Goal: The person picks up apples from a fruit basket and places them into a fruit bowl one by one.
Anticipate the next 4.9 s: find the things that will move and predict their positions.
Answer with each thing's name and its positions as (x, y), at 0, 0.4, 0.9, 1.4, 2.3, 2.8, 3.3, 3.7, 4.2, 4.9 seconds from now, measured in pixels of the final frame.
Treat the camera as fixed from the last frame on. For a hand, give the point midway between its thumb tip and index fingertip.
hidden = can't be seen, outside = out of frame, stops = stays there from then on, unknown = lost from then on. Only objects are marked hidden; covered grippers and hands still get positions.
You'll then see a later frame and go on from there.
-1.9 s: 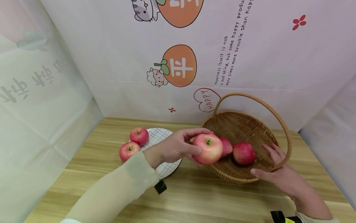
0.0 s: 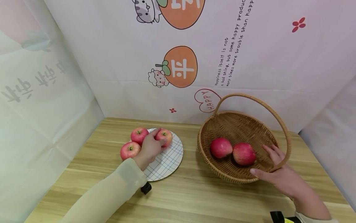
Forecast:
red apple: (221, 148) (221, 148) (221, 148) (221, 148) (221, 148) (221, 148) (221, 148) (221, 148) (229, 149) (229, 148)
left hand: (167, 133) (165, 131) (164, 130) (165, 130) (189, 122) (221, 144) (236, 150) (238, 151) (234, 153) (233, 152)

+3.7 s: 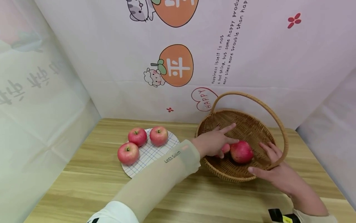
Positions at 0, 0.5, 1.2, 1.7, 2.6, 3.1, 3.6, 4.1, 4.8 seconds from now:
red apple: (224, 148) (224, 149) (224, 148) (223, 146) (226, 140) (230, 139) (219, 145) (188, 158) (153, 167)
left hand: (235, 149) (232, 151) (231, 150) (230, 147) (235, 135) (239, 133) (226, 138) (194, 152) (160, 160)

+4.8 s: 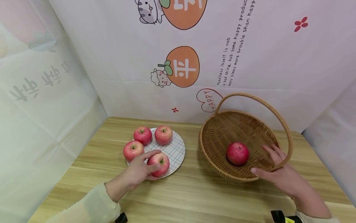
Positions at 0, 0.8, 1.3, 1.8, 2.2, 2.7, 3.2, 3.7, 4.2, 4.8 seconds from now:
red apple: (158, 165) (156, 163) (154, 162) (153, 161) (152, 160) (152, 159) stops
left hand: (165, 158) (162, 157) (159, 156) (156, 154) (157, 155) (157, 155) (157, 154) (149, 157) (201, 142) (241, 156)

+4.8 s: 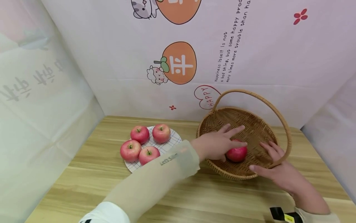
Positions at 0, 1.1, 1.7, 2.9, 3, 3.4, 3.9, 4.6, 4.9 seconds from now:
red apple: (236, 152) hidden hidden (229, 151) (229, 151) (230, 153) (230, 150) (225, 142) (203, 149)
left hand: (239, 153) (245, 153) (235, 149) (234, 151) (234, 152) (235, 155) (243, 146) (232, 134) (210, 141)

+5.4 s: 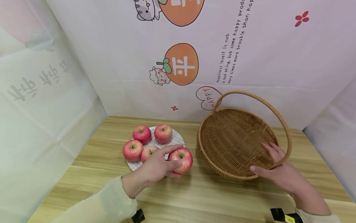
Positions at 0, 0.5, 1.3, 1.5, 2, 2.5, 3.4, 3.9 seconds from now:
red apple: (180, 160) (177, 152) (176, 148) (176, 148) (176, 147) (172, 148) stops
left hand: (186, 154) (182, 146) (181, 142) (180, 142) (179, 141) (184, 146) (177, 144) (167, 138)

